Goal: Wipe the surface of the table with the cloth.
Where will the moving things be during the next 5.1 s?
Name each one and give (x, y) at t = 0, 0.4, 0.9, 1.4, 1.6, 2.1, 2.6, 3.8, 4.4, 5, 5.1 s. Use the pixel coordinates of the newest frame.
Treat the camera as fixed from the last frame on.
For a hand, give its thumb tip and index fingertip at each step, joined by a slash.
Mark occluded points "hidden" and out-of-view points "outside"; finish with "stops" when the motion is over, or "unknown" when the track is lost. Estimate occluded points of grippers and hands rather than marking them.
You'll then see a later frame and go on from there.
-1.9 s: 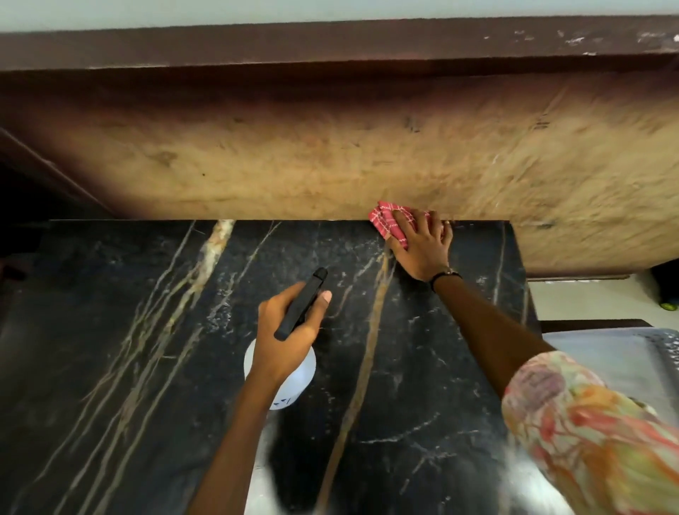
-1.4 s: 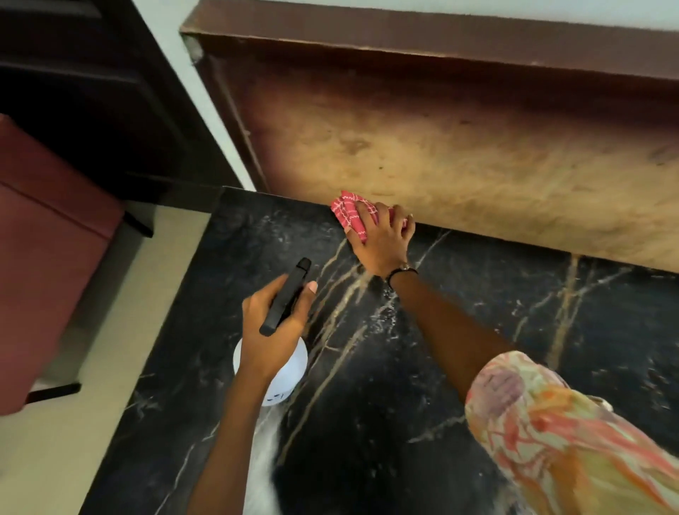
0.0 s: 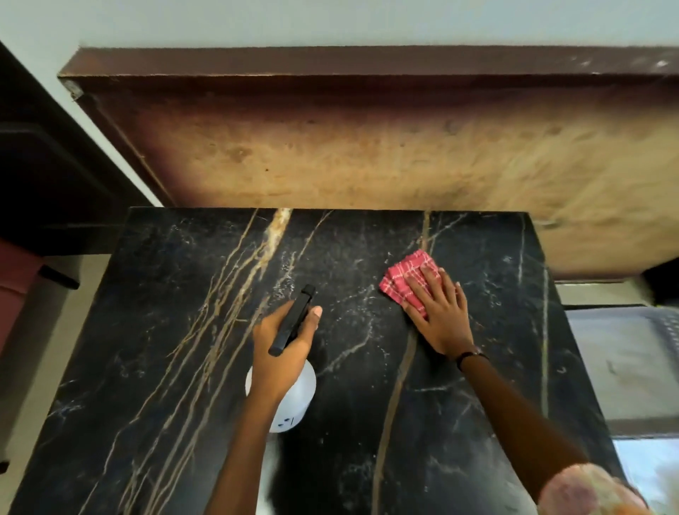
red checked cloth: (411, 281) (540, 358) (566, 337) (530, 227) (527, 218) (572, 344) (630, 499) outside outside outside outside
white spray bottle with black trigger: (285, 363) (409, 405) (533, 399) (561, 339) (567, 327) (604, 393) (626, 514) outside outside outside outside
left hand: (315, 310)/(314, 324) (442, 349)/(437, 364) (566, 348)/(550, 362) (590, 299)/(578, 313) (594, 290)/(585, 304) (623, 352)/(626, 368) (659, 466)/(639, 473) outside outside outside outside
right hand: (408, 306)/(411, 278) (531, 381)/(535, 355) (545, 347)/(567, 332) (521, 239)/(543, 222) (519, 233)/(537, 215) (565, 364)/(582, 342) outside/(637, 487) outside outside outside outside

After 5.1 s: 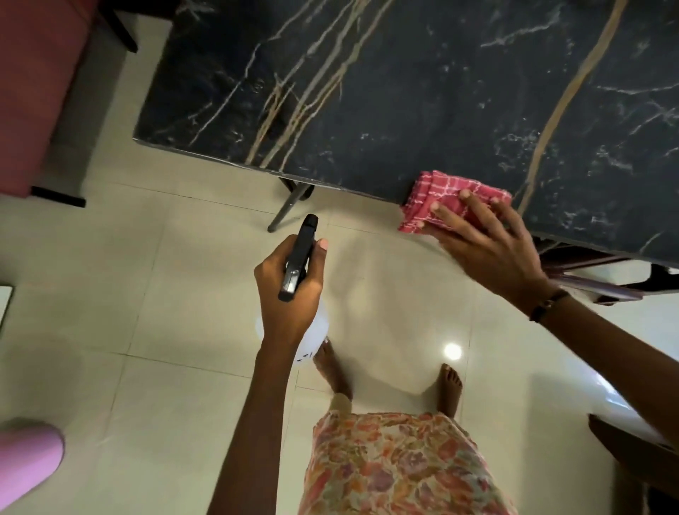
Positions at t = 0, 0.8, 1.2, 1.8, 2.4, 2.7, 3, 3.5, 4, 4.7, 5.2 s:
red checked cloth: (450, 203) (252, 158) (168, 146) (182, 67) (197, 62) (202, 69) outside outside outside outside (247, 61)
white spray bottle with black trigger: (294, 299) (174, 279) (97, 251) (32, 155) (26, 80) (41, 11) outside outside outside outside outside
left hand: (320, 240)/(317, 253) (190, 216)/(194, 237) (119, 188)/(126, 206) (69, 105)/(68, 119) (74, 42)/(64, 49) outside outside outside outside outside outside
right hand: (451, 233)/(427, 212) (278, 189)/(218, 166) (183, 163)/(146, 121) (152, 75)/(150, 48) (149, 53)/(168, 47) (149, 65)/(163, 59) outside outside outside outside (225, 64)/(222, 30)

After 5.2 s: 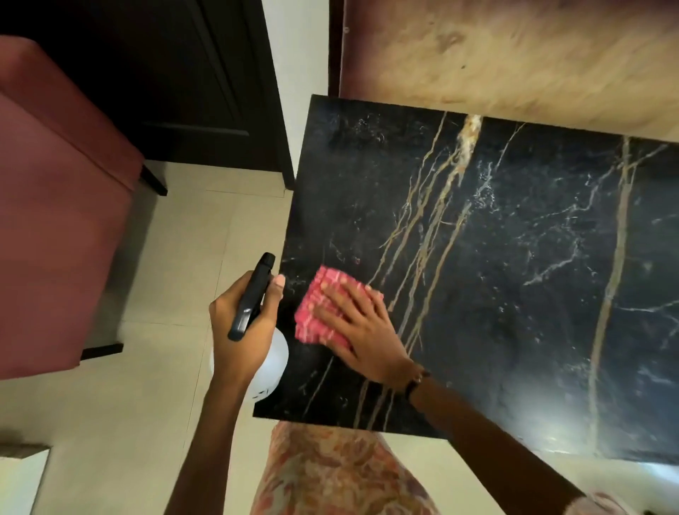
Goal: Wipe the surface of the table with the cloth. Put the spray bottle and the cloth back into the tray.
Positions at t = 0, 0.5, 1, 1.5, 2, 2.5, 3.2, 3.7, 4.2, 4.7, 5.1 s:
red checked cloth: (329, 306) (379, 263) (372, 375) (343, 377) (343, 387) stops
white spray bottle with black trigger: (250, 338) (264, 421) (237, 467) (253, 422) (264, 408) (500, 433) outside outside outside outside outside
left hand: (279, 277)/(278, 294) (291, 351)/(293, 368) (270, 395)/(272, 405) (280, 356)/(280, 365) (301, 344)/(294, 354) (610, 393)/(595, 380) outside outside outside outside outside
right hand: (325, 337)/(317, 303) (362, 292)/(366, 263) (374, 414)/(364, 374) (326, 410)/(338, 381) (339, 401)/(348, 363) (466, 461)/(492, 383) outside outside outside outside outside

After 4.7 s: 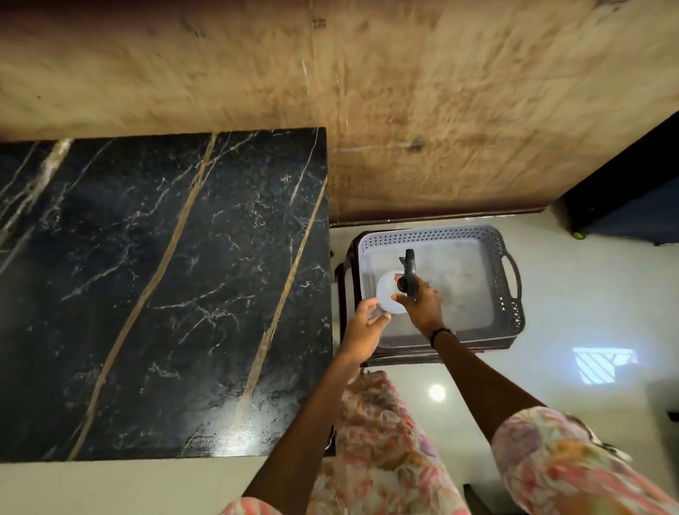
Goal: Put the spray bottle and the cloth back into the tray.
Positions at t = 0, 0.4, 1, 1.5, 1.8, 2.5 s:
left hand: (387, 314)/(378, 300) (371, 301)/(366, 286) (114, 306)/(116, 294) outside outside outside
right hand: (395, 299)/(400, 279) (456, 276)/(450, 247) (152, 269)/(116, 255) outside outside outside

